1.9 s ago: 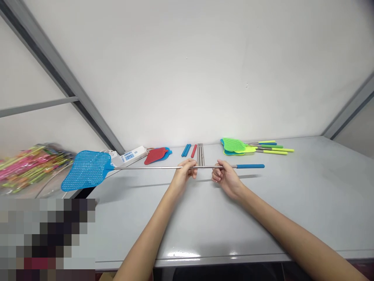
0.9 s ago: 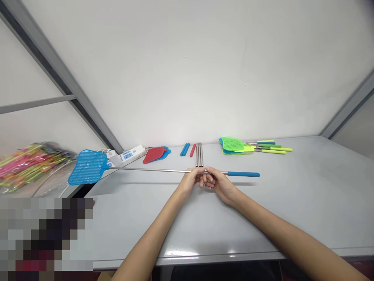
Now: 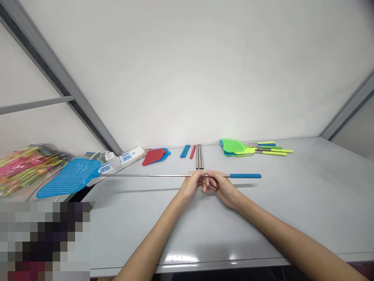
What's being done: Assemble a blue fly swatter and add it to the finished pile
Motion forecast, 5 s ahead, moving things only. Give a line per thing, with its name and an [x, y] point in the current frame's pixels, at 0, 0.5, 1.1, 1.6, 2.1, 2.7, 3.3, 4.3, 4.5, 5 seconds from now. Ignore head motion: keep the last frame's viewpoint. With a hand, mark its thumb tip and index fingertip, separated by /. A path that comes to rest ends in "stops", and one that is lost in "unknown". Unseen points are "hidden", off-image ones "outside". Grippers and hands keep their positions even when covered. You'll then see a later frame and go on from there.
blue fly swatter with extended metal shaft: [167, 176] [168, 175] [170, 177] [170, 174] [169, 174] [169, 177] [169, 174] [169, 174] [165, 173] [168, 168]

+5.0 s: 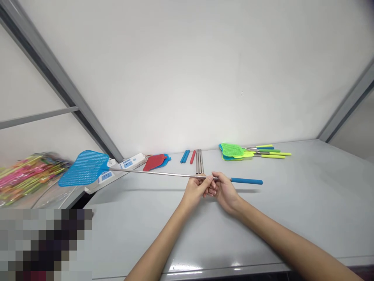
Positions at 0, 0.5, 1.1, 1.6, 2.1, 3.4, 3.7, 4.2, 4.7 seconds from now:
blue fly swatter with extended metal shaft: [168, 174] [169, 171] [168, 179] [166, 183] [165, 179] [166, 171] [168, 170] stops
left hand: [213, 177]/[214, 186] [208, 173]/[212, 184] [203, 176]/[210, 186] [199, 179]/[207, 189] [199, 177]/[205, 187] [194, 168]/[204, 180] [192, 167]/[203, 179] [190, 167]/[200, 179] [186, 166]/[196, 178]
right hand: [214, 172]/[217, 188] [211, 172]/[215, 187] [208, 177]/[214, 190] [206, 180]/[214, 189] [209, 178]/[218, 188] [211, 171]/[220, 178] [212, 171]/[221, 177] [213, 170]/[225, 176] [215, 170]/[226, 176]

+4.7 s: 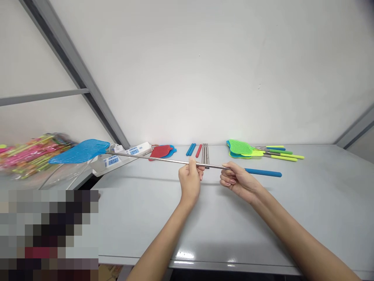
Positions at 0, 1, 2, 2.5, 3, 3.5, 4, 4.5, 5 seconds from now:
blue fly swatter with extended metal shaft: [176, 162] [177, 161] [179, 169] [186, 167] [183, 166] [183, 168] [187, 162] [181, 161] [172, 158]
left hand: [194, 158]/[204, 171] [201, 160]/[207, 175] [231, 169]/[223, 170] [236, 170]/[226, 171] [229, 169]/[219, 171] [222, 171]/[213, 174] [223, 167]/[213, 168] [216, 167]/[209, 165] [208, 165]/[203, 162]
right hand: [224, 165]/[235, 172] [228, 161]/[239, 175] [247, 154]/[251, 157] [262, 153]/[264, 161] [260, 154]/[263, 161] [262, 153]/[265, 161] [268, 151]/[269, 159] [256, 153]/[259, 157] [251, 159]/[255, 161]

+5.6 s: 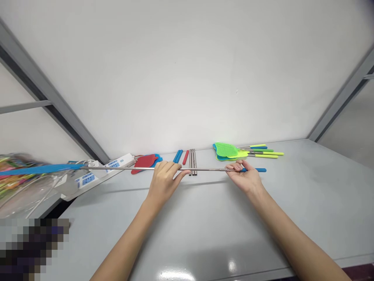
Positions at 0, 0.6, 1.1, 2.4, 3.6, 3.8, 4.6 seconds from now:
blue fly swatter with extended metal shaft: [155, 169] [156, 169] [155, 169] [150, 172] [166, 165] [164, 162] [153, 174]
left hand: [187, 173]/[182, 172] [184, 173]/[183, 171] [177, 170]/[177, 174] [180, 171]/[179, 172] [183, 175]/[187, 171] [196, 183]/[197, 183] [191, 171]/[193, 183]
right hand: [240, 163]/[244, 165] [222, 162]/[223, 170] [216, 162]/[228, 178] [218, 162]/[225, 176] [214, 166]/[205, 174] [214, 166]/[204, 173] [208, 171]/[209, 187]

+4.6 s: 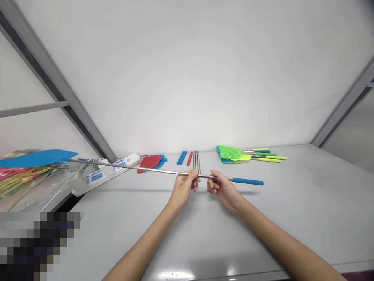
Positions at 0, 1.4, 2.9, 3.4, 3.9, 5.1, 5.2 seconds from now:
blue fly swatter with extended metal shaft: [161, 172] [160, 167] [160, 175] [163, 176] [160, 183] [153, 184] [152, 185]
left hand: [197, 171]/[198, 182] [190, 165]/[180, 178] [203, 176]/[198, 190] [206, 176]/[204, 192] [204, 177]/[206, 197] [204, 176]/[208, 197] [203, 176]/[208, 195]
right hand: [213, 171]/[214, 187] [218, 169]/[227, 179] [214, 175]/[218, 194] [212, 177]/[214, 197] [211, 179]/[216, 198] [209, 178]/[214, 197] [210, 176]/[213, 195]

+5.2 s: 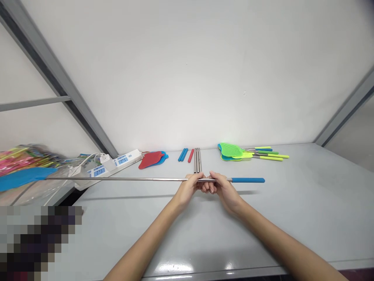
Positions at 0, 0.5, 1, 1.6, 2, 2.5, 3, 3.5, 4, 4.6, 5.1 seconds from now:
blue fly swatter with extended metal shaft: [154, 180] [156, 176] [155, 177] [153, 177] [153, 177] [154, 173] [158, 173] [161, 172] [167, 174] [154, 175] [155, 172]
left hand: [205, 172]/[210, 190] [202, 173]/[212, 165] [199, 173]/[206, 168] [195, 171]/[205, 165] [193, 171]/[203, 161] [189, 169]/[197, 164] [188, 169]/[193, 168] [185, 168]/[189, 168] [192, 167]/[197, 169] [200, 164]/[202, 173] [197, 169]/[189, 179]
right hand: [212, 172]/[215, 191] [214, 173]/[205, 168] [217, 171]/[210, 172] [222, 168]/[210, 164] [225, 168]/[214, 158] [228, 168]/[219, 156] [234, 169]/[226, 155] [236, 167]/[236, 159] [241, 165]/[241, 159] [229, 167]/[232, 179] [226, 165]/[231, 172]

